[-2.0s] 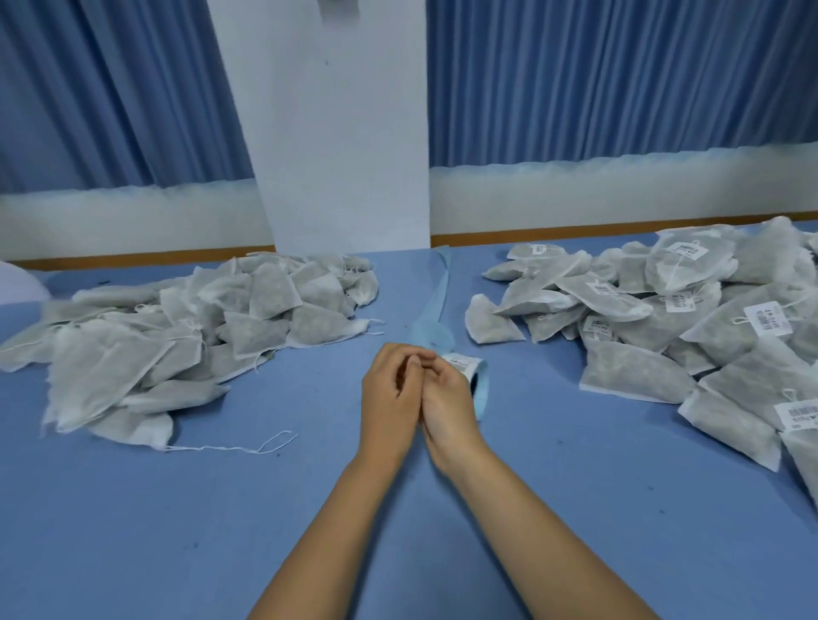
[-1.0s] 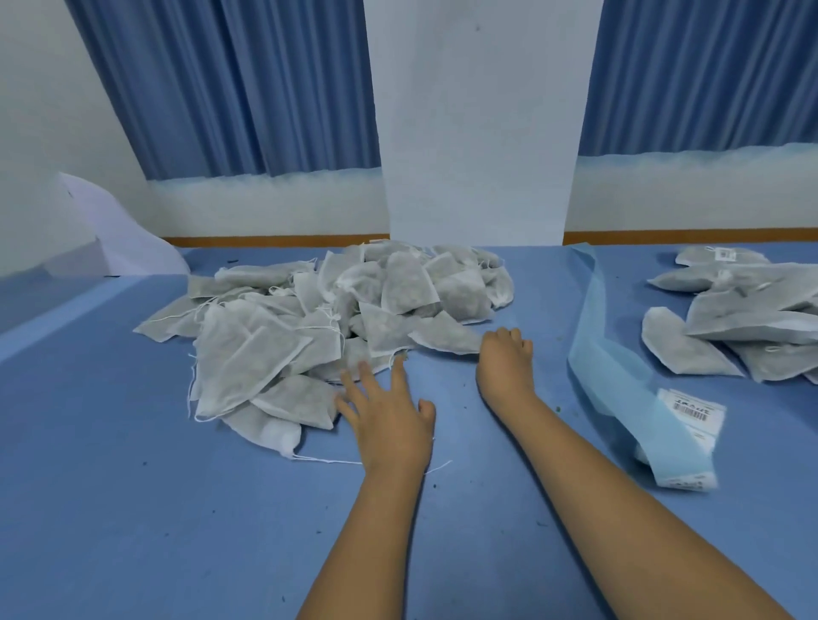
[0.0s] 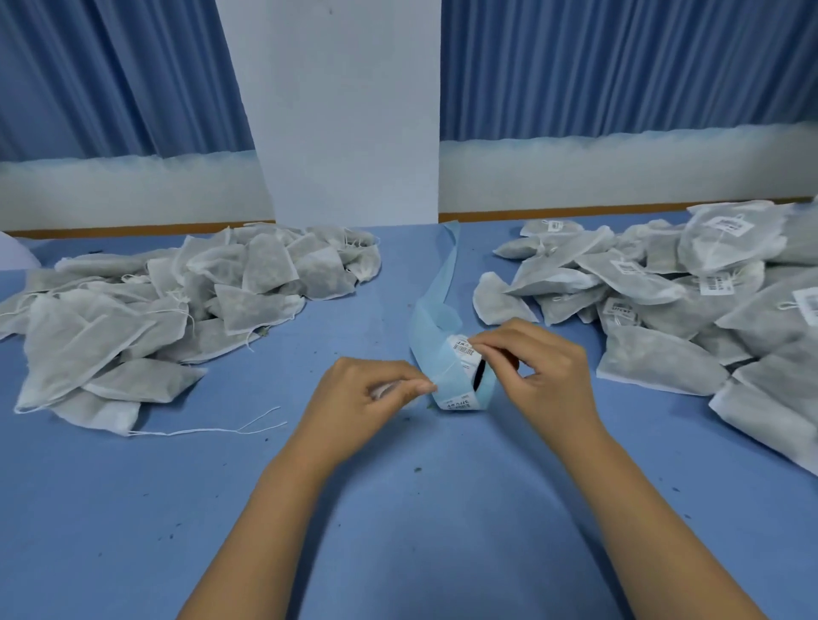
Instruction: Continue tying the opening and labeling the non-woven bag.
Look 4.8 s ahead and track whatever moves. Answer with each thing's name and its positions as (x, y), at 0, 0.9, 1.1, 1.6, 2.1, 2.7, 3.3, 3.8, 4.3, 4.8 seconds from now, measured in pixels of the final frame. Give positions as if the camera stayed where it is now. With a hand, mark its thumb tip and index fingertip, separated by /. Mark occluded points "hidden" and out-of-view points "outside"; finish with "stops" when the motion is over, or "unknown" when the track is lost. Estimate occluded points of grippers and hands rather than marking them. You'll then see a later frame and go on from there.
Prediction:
white non-woven drawstring bag: (381, 391) (364, 473) (357, 478) (376, 458) (383, 453) (390, 446) (366, 478) (361, 478) (355, 465) (371, 402)
left hand: (430, 380)/(433, 390) (423, 378)/(435, 366) (444, 403)/(447, 403) (418, 367)/(427, 371) (427, 371)/(435, 378) (429, 368)/(441, 376) (438, 366)/(441, 374) (431, 373)/(434, 382) (414, 367)/(416, 377) (362, 335)/(384, 351)
right hand: (481, 340)/(475, 345) (445, 370)/(432, 375) (448, 363)/(446, 375) (438, 374)/(438, 382) (435, 373)/(440, 377) (434, 367)/(443, 370) (441, 372)/(444, 378) (453, 368)/(452, 376) (486, 337)/(489, 342) (465, 347)/(457, 349)

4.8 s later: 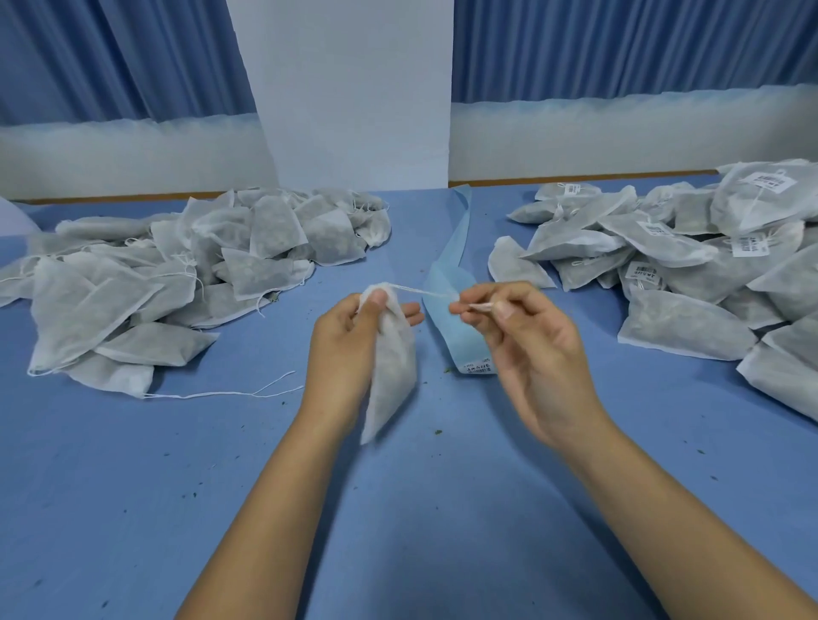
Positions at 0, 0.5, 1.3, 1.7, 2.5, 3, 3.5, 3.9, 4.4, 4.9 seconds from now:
white non-woven drawstring bag: (390, 364) (408, 355) (389, 314) (442, 320) (442, 325) (391, 357) (432, 380) (457, 376) (460, 384) (459, 351)
barcode label roll with blue backing: (476, 340) (476, 340) (486, 334) (493, 333) (531, 297) (514, 313) (507, 306) stops
left hand: (380, 296)/(403, 313) (377, 281)/(435, 284) (383, 322)/(405, 318) (459, 334)/(463, 320) (450, 344)/(464, 347) (380, 298)/(391, 316) (459, 332)/(461, 327) (455, 351)/(477, 320) (462, 361)/(470, 316) (474, 330)/(453, 262)
right hand: (492, 305)/(484, 307) (422, 365)/(448, 346) (488, 366)/(503, 372) (485, 338)/(495, 353) (472, 351)/(469, 350) (525, 297)/(552, 306) (467, 335)/(470, 336) (477, 331)/(485, 318) (469, 360)/(462, 340) (472, 336)/(484, 338)

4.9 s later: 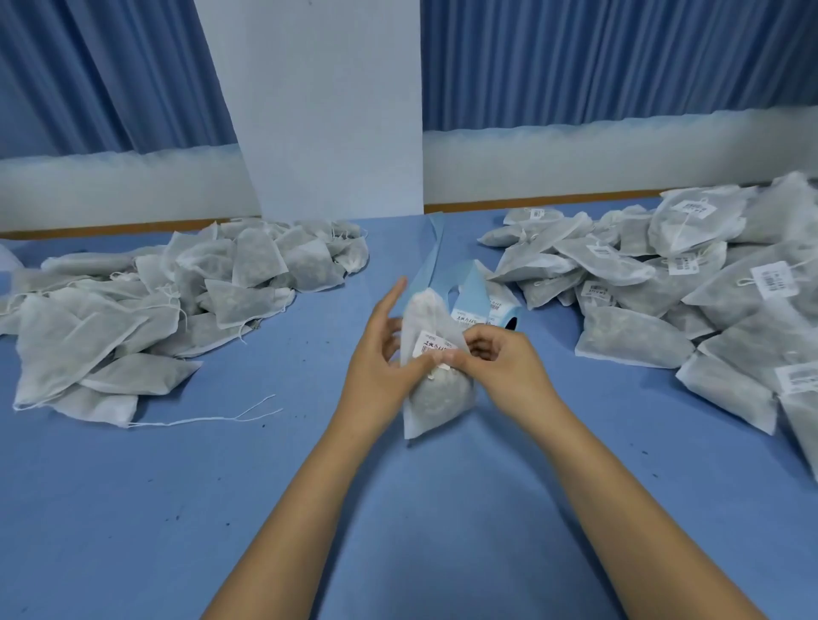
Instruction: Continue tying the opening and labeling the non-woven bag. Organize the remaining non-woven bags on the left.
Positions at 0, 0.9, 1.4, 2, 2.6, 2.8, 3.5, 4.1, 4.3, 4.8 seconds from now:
white non-woven drawstring bag: (435, 368) (581, 213) stops
heap of unlabeled non-woven bags: (173, 309) (173, 309) (173, 309) (184, 304) (184, 322) (196, 319) (212, 342) (185, 334) (193, 340) (180, 345)
white non-woven drawstring bag: hidden hidden hidden hidden (302, 220) (302, 220) (263, 244) (326, 202) (358, 226) (413, 317)
left hand: (438, 349)/(416, 289) (551, 264)/(578, 279) (323, 314)/(349, 313) (235, 239)/(226, 233) (269, 284)/(263, 301) (244, 241)/(232, 241) (196, 283)/(194, 281) (326, 276)/(319, 260) (375, 372)/(376, 341) (365, 295)/(404, 318)
right hand: (436, 355)/(447, 356) (542, 301)/(525, 296) (323, 351)/(317, 343) (317, 238)/(338, 227) (313, 286)/(319, 306) (337, 240)/(335, 254) (268, 267)/(260, 266) (340, 213)/(360, 174) (377, 241)/(397, 185) (423, 337)/(439, 265)

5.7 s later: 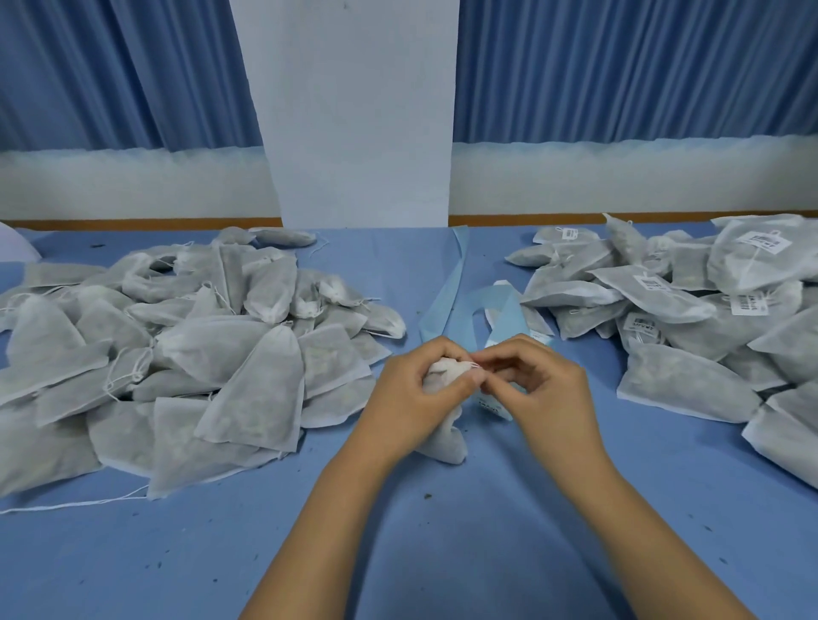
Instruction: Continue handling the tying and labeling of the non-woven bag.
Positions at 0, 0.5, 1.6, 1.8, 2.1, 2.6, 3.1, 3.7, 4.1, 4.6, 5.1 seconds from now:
white non-woven drawstring bag: (445, 412) (426, 428) (417, 450) (422, 458) (422, 464) (428, 463) (430, 458) (437, 448) (437, 448) (436, 452) (440, 454)
left hand: (482, 369)/(474, 375) (462, 371)/(471, 380) (481, 393)/(481, 398) (481, 380)/(483, 388) (483, 392)/(486, 399) (479, 384)/(482, 388) (467, 363)/(471, 372) (464, 353)/(476, 351) (470, 354)/(471, 362) (471, 357)/(478, 370) (474, 361)/(485, 372)
right hand: (472, 372)/(471, 362) (453, 393)/(448, 375) (497, 358)/(496, 365) (505, 359)/(502, 363) (527, 347)/(522, 351) (495, 363)/(499, 370) (482, 362)/(485, 368) (494, 362)/(495, 370) (466, 364)/(479, 370) (489, 355)/(488, 365) (484, 361)/(487, 369)

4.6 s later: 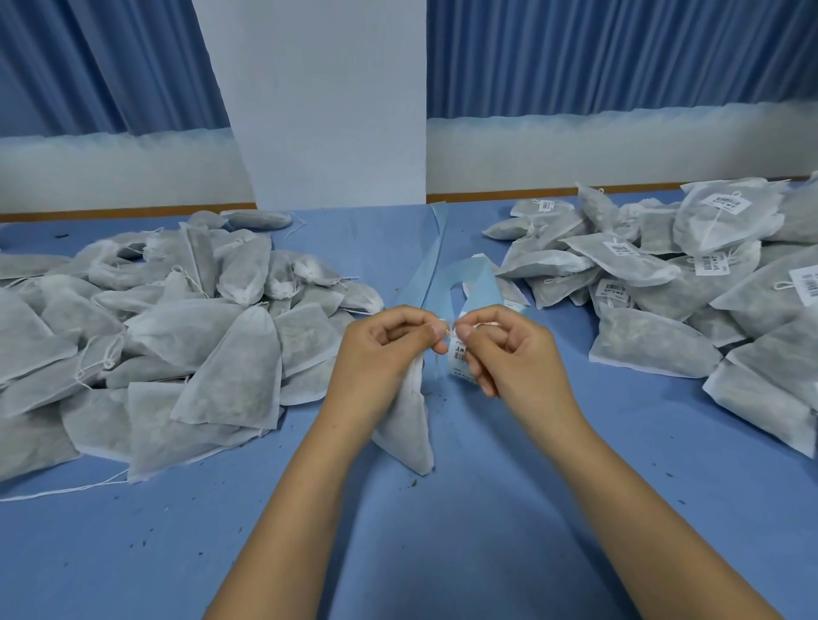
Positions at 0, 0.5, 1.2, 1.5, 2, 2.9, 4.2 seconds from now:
barcode label roll with blue backing: (476, 340) (476, 340) (476, 340) (476, 340) (476, 340) (492, 331) (496, 333)
white non-woven drawstring bag: (406, 415) (409, 417) (394, 416) (396, 364) (402, 322) (451, 321) (388, 322)
left hand: (442, 325)/(448, 337) (446, 329)/(456, 339) (425, 375)/(420, 366) (368, 319)/(385, 295) (361, 278)/(366, 273) (447, 354)/(460, 339) (404, 318)/(416, 317)
right hand: (460, 323)/(459, 332) (455, 328)/(458, 336) (518, 300)/(506, 306) (458, 324)/(454, 332) (436, 349)/(436, 356) (464, 355)/(467, 367) (492, 311)/(494, 333)

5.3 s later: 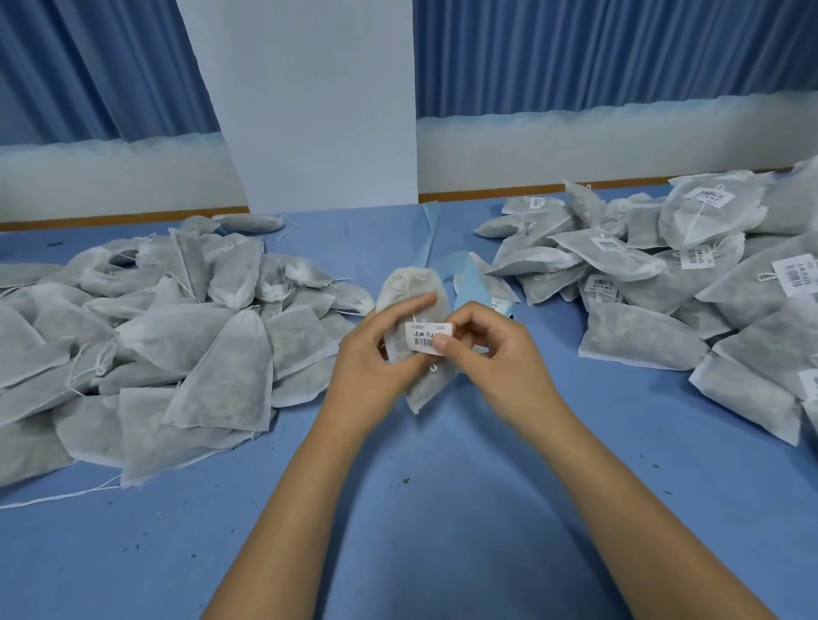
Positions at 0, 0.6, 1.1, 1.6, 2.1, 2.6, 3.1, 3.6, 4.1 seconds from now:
white non-woven drawstring bag: (417, 335) (428, 339) (482, 332) (574, 305) (647, 186) stops
white non-woven drawstring bag: (302, 385) (302, 385) (302, 385) (302, 385) (302, 385) (314, 379) (360, 329) (348, 385) (385, 413)
left hand: (437, 353)/(436, 294) (434, 341)/(440, 292) (483, 320)/(466, 308) (541, 293)/(526, 292) (501, 311)/(523, 307) (329, 357)/(332, 344) (327, 299)/(330, 309) (431, 344)/(424, 353) (431, 340)/(449, 345)
right hand: (433, 337)/(442, 344) (429, 346)/(453, 337) (505, 330)/(503, 345) (603, 317)/(602, 333) (485, 344)/(470, 339) (405, 401)/(393, 398) (406, 361)/(413, 389) (441, 356)/(429, 380) (473, 333)/(470, 347)

